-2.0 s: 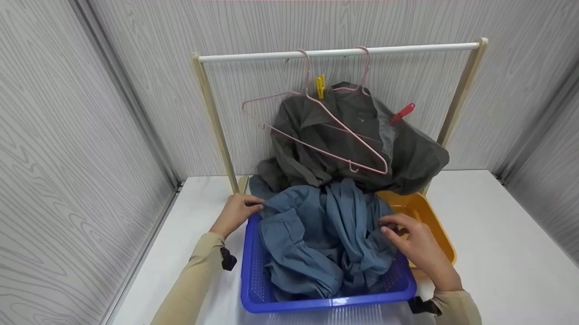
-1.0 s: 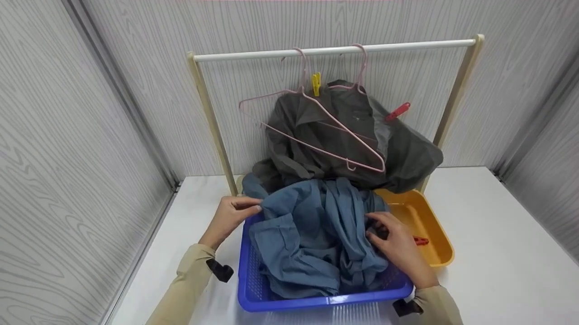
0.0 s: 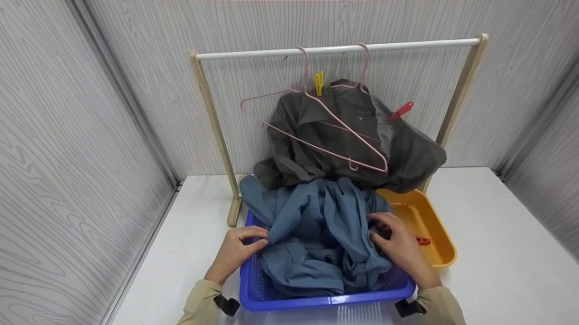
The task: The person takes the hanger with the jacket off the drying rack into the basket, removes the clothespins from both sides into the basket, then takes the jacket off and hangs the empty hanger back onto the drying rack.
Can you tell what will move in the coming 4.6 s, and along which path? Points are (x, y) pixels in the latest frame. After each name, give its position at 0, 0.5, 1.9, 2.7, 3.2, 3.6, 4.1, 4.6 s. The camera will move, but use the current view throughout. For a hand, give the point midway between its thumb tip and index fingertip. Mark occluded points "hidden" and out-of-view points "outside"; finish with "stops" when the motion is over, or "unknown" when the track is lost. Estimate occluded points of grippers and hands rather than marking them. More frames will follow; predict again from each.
left hand: (265, 234) (266, 232) (265, 193) (263, 194) (259, 193) (260, 191) (264, 217) (266, 242)
right hand: (365, 220) (383, 209) (364, 191) (375, 212) (366, 233) stops

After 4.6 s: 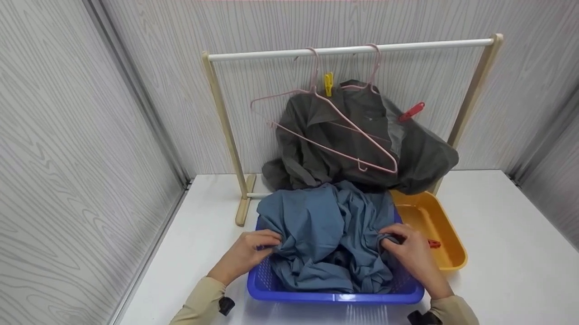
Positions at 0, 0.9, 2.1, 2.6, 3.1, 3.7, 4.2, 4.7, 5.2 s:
left hand: (274, 242) (272, 196) (274, 195) (272, 195) (272, 194) (270, 204) (277, 240) (279, 231) (289, 225)
right hand: (376, 233) (378, 226) (374, 191) (375, 203) (379, 232) (376, 232) (376, 232) (376, 231) (372, 226)

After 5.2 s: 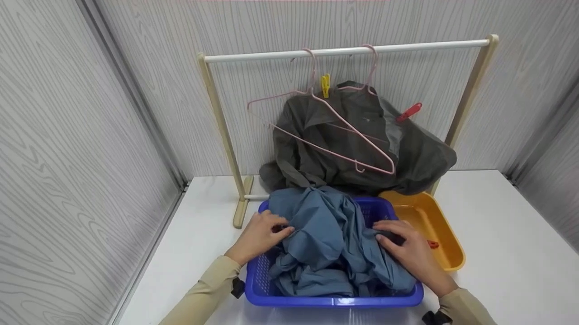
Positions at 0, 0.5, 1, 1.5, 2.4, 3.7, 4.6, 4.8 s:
blue shirt: (331, 244) (331, 243) (332, 243) (330, 243) (330, 241) (328, 255) (326, 257) (324, 251)
left hand: (287, 227) (284, 209) (282, 200) (273, 196) (272, 191) (296, 248) (314, 254) (312, 248)
right hand: (371, 227) (359, 202) (336, 195) (339, 198) (355, 195) (366, 246) (333, 251) (331, 244)

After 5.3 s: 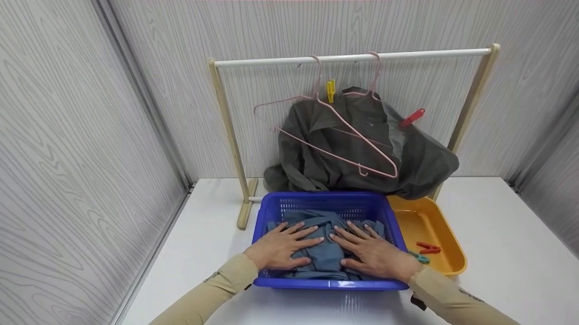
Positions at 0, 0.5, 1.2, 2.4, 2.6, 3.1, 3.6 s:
left hand: (313, 245) (313, 243) (259, 181) (231, 142) stops
right hand: (332, 244) (331, 240) (354, 220) (406, 195) (428, 165) (423, 137) (429, 127)

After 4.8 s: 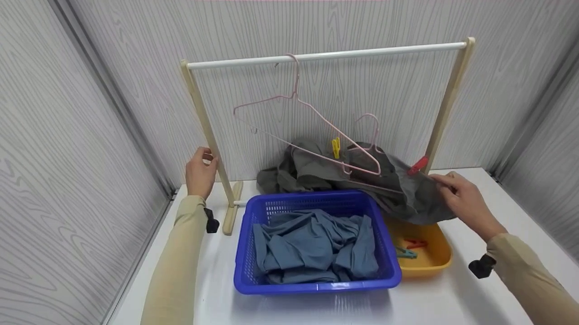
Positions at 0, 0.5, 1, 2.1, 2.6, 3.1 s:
dark grey jacket: (357, 177) (354, 184) (353, 184) (350, 183) stops
pink wire hanger: (373, 149) (367, 164) (348, 169) (339, 174) (333, 170) (329, 179)
yellow clothespin: (336, 147) (332, 162) (321, 167) (310, 171) (302, 166) (300, 174)
red clothespin: (419, 165) (410, 180) (396, 185) (388, 183) (387, 177) (382, 187)
right hand: (428, 177) (420, 190) (406, 196) (401, 190) (400, 186) (394, 193)

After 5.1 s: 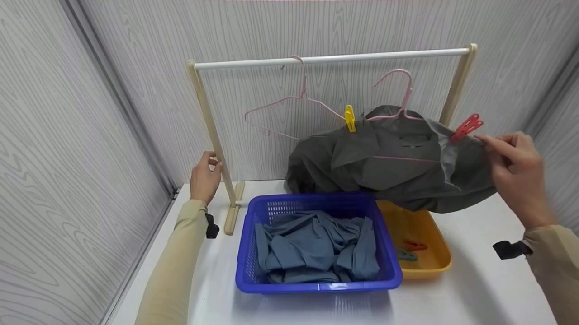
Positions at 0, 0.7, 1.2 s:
dark grey jacket: (391, 165) (364, 175) (330, 194)
pink wire hanger: (403, 115) (360, 135) (319, 173)
yellow clothespin: (349, 118) (306, 140) (269, 177)
red clothespin: (467, 127) (432, 142) (383, 177)
right hand: (479, 139) (449, 154) (397, 185)

